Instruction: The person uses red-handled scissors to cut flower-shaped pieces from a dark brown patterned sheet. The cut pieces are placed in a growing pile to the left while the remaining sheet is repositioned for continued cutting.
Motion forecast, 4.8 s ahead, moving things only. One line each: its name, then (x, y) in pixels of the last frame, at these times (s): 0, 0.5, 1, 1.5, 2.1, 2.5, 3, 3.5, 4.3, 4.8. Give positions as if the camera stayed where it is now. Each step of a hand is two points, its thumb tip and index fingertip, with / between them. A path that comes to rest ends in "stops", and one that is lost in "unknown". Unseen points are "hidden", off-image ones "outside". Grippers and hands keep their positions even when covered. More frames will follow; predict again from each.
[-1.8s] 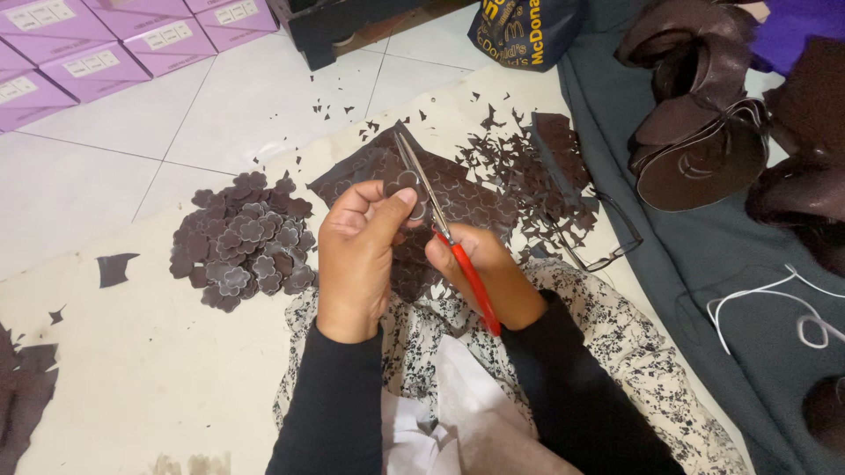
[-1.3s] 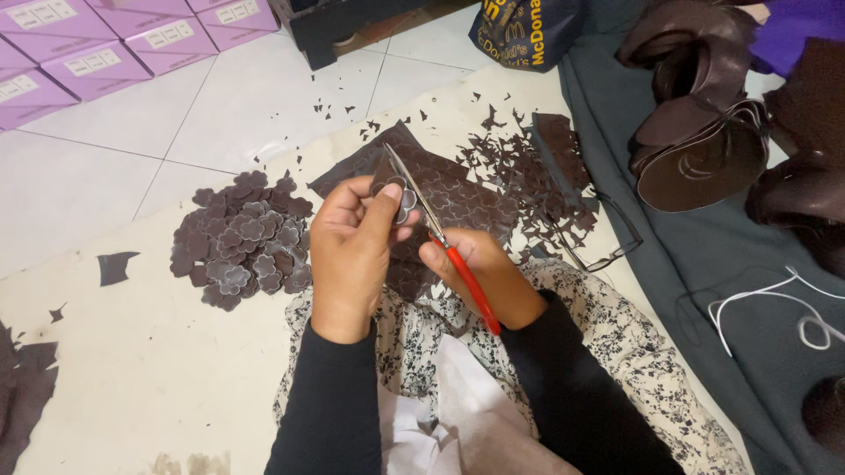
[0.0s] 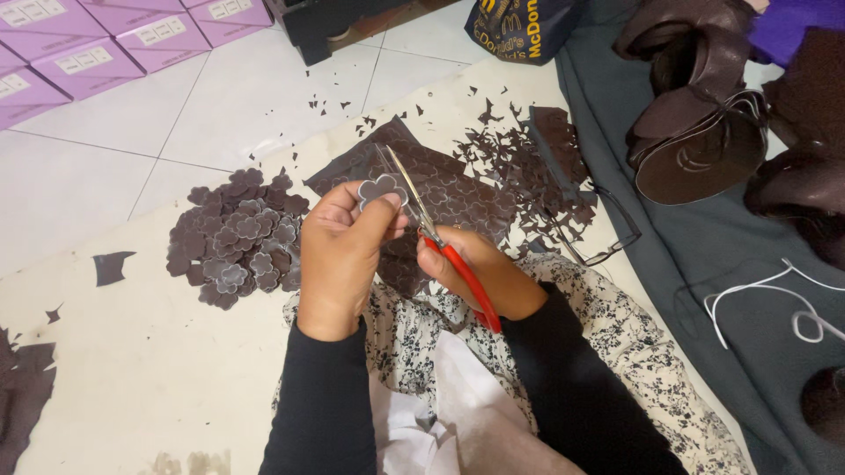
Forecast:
left hand: (391, 196)/(391, 193) (390, 196)/(392, 192) (392, 196)/(394, 192) (385, 188)/(388, 185) (378, 200)/(386, 205) (377, 201)/(385, 205) (384, 197)/(379, 194) (395, 190)/(384, 193) (375, 191)/(360, 188) (378, 195)/(360, 179)
right hand: (419, 254)/(431, 270) (422, 257)/(437, 272) (420, 261)/(440, 274) (417, 248)/(440, 269) (419, 259)/(448, 278) (422, 261)/(444, 279) (421, 255)/(440, 274) (414, 240)/(422, 259) (414, 251)/(442, 277) (420, 249)/(450, 276)

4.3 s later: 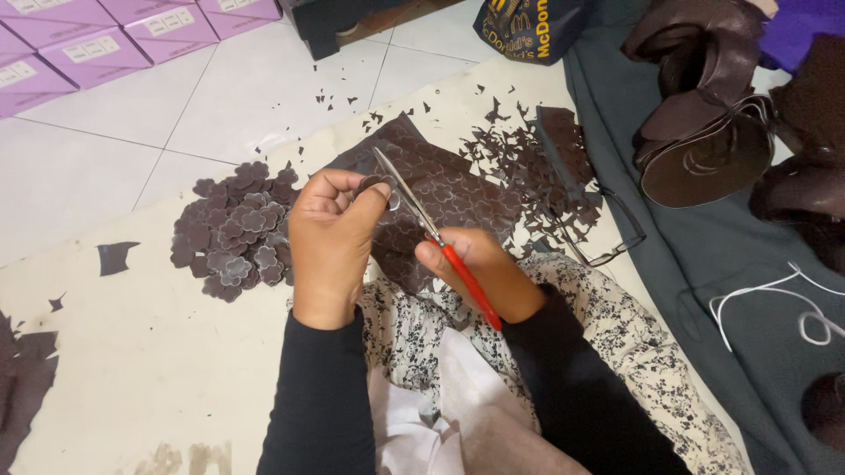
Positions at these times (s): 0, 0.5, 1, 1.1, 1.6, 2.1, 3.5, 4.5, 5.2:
red-handled scissors: (441, 243) (446, 239) (509, 245) (506, 257) (483, 251) (561, 234) (504, 233) (504, 226) (493, 218)
brown flower-shaped cutout: (378, 193) (378, 197) (398, 252) (394, 234) (256, 228) hidden hidden hidden hidden
large brown flower-patterned sheet: (433, 201) (433, 201) (433, 201) (433, 201) (433, 201) (425, 198) (414, 215) (423, 212) (426, 197)
left hand: (383, 186)/(369, 182) (386, 190)/(368, 174) (416, 240)/(415, 231) (408, 233)/(403, 224) (281, 214)/(246, 223) (421, 243)/(380, 219) (483, 237)/(466, 207) (401, 233)/(337, 202) (356, 204)/(340, 199)
right hand: (420, 247)/(447, 274) (426, 245)/(455, 273) (488, 261)/(513, 277) (486, 269)/(510, 286) (462, 260)/(486, 278) (530, 237)/(532, 255) (499, 237)/(509, 243) (486, 239)/(512, 234) (486, 224)/(506, 227)

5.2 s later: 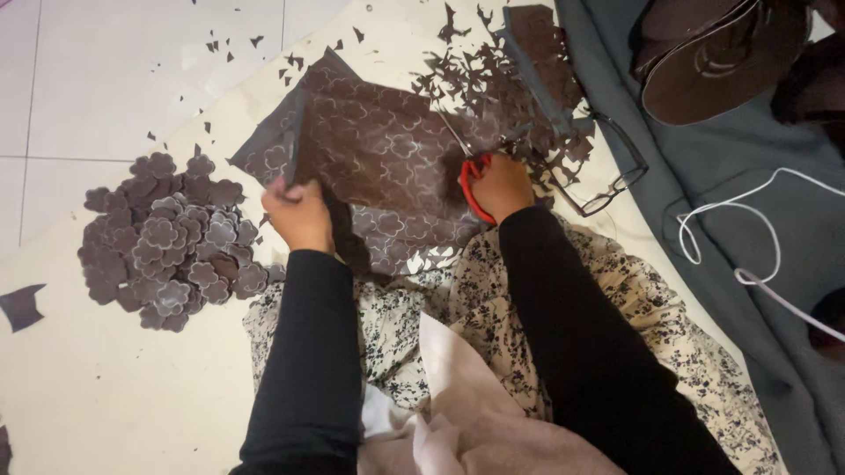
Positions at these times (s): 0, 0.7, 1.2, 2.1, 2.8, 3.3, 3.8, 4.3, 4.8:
red-handled scissors: (469, 161) (460, 171) (458, 167) (467, 167) (406, 178) (450, 132) (387, 202) (447, 138) (599, 95)
large brown flower-patterned sheet: (385, 152) (376, 170) (380, 165) (388, 165) (408, 143) (402, 93) (420, 155) (410, 100) (539, 82)
left hand: (304, 175)/(283, 172) (401, 254)/(390, 250) (381, 200)/(352, 173) (323, 184)/(287, 196) (363, 202)/(348, 161) (304, 171)/(321, 171) (331, 200)/(331, 216) (356, 191)/(343, 184) (372, 227)/(305, 177)
right hand: (461, 171)/(485, 169) (463, 184)/(477, 173) (461, 181)/(474, 174) (469, 180)/(482, 172) (388, 204)/(412, 168) (441, 148)/(454, 135) (403, 206)/(396, 186) (430, 147)/(448, 133) (551, 92)/(569, 55)

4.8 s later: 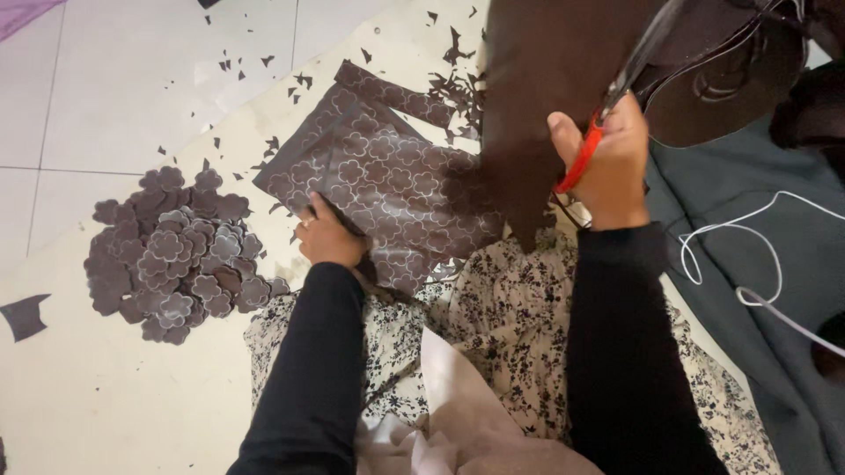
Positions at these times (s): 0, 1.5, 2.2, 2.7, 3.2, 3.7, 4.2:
red-handled scissors: (601, 119) (597, 109) (458, 141) (382, 216) (584, 128) (567, 137) (559, 137)
large brown flower-patterned sheet: (541, 106) (553, 106) (429, 92) (407, 174) (536, 91) (527, 97) (515, 106)
smaller brown flower-patterned sheet: (389, 198) (377, 193) (374, 189) (367, 160) (370, 179) (366, 169) (388, 222)
left hand: (375, 242)/(310, 191) (393, 224)/(376, 217) (344, 220)/(339, 188) (351, 221)/(359, 212) (365, 212)/(324, 215) (350, 209)/(333, 200) (362, 253)/(337, 262)
right hand: (554, 114)/(571, 80) (556, 110)/(576, 93) (459, 166)/(465, 156) (389, 228)/(393, 204) (537, 129)/(550, 86) (525, 129)/(534, 87) (518, 132)/(526, 86)

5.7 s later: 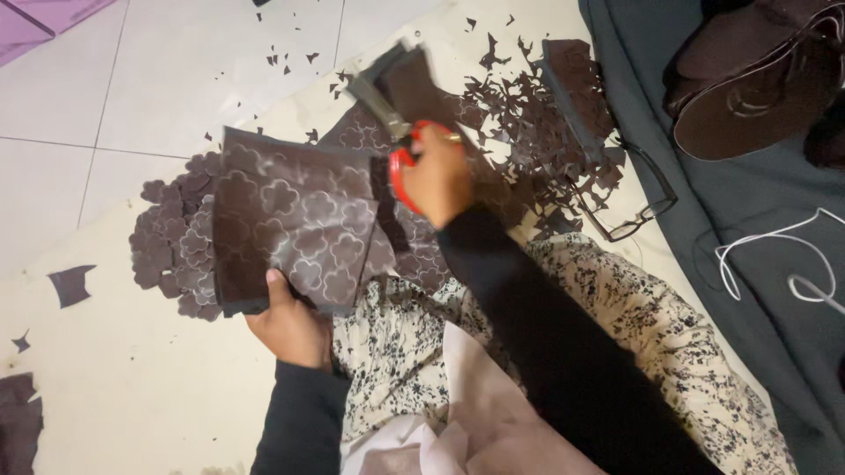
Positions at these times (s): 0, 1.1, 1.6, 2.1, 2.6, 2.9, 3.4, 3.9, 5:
red-handled scissors: (403, 137) (493, 194) (401, 222) (418, 200) (442, 183) (454, 178) (405, 219) (517, 224) (487, 123)
large brown flower-patterned sheet: (429, 112) (412, 172) (406, 156) (400, 147) (403, 148) (406, 137) (404, 165) stops
smaller brown flower-patterned sheet: (293, 224) (406, 199) (394, 205) (368, 198) (363, 181) (373, 182) (211, 189) (391, 169) (370, 169)
narrow brown patterned strip: (430, 95) (430, 95) (430, 95) (430, 95) (430, 95) (430, 95) (430, 95) (430, 95) (472, 71)
left hand: (272, 272)/(265, 257) (386, 211)/(383, 210) (380, 211)/(362, 213) (397, 241)/(366, 212) (382, 213)/(373, 194) (347, 197)/(342, 187) (245, 210)/(233, 205) (461, 245)/(419, 203) (472, 232)/(405, 187)
right hand: (402, 156)/(417, 139) (477, 216)/(491, 208) (405, 245)/(420, 211) (414, 204)/(424, 184) (425, 200)/(440, 184) (437, 196)/(450, 189) (391, 231)/(415, 219) (502, 239)/(527, 242) (483, 139)/(501, 126)

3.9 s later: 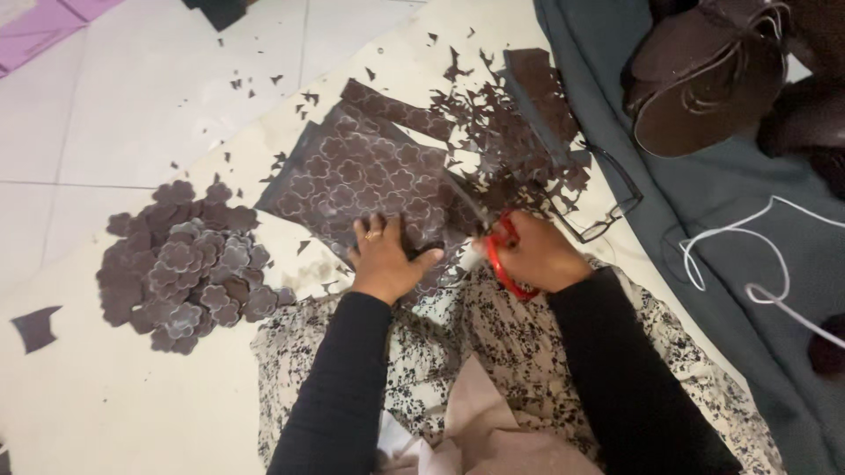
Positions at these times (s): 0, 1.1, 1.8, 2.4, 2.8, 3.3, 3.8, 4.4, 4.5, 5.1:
red-handled scissors: (492, 231) (457, 133) (446, 269) (490, 272) (519, 269) (437, 250) (450, 264) (440, 258) (440, 260) (448, 288)
smaller brown flower-patterned sheet: (363, 185) (342, 186) (342, 186) (342, 186) (342, 186) hidden hidden hidden hidden hidden
narrow brown patterned strip: (397, 111) (439, 86) (381, 214) (361, 314) (406, 354) (328, 309) (376, 281) (378, 287) (376, 292) (364, 304)
left hand: (440, 255)/(395, 216) (451, 241)/(382, 201) (389, 220)/(392, 205) (337, 236)/(418, 237) (401, 287)/(462, 306) (325, 229)/(331, 219) (375, 214)/(371, 210) (363, 226)/(363, 217) (364, 231)/(363, 221) (353, 242)/(355, 244)
right hand: (479, 246)/(504, 248) (455, 148)/(471, 135) (444, 284)/(446, 269) (454, 289)/(466, 268) (460, 272)/(494, 262) (400, 287)/(418, 246) (428, 295)/(418, 281) (414, 282)/(411, 254) (414, 284)/(411, 262) (420, 319)/(423, 299)

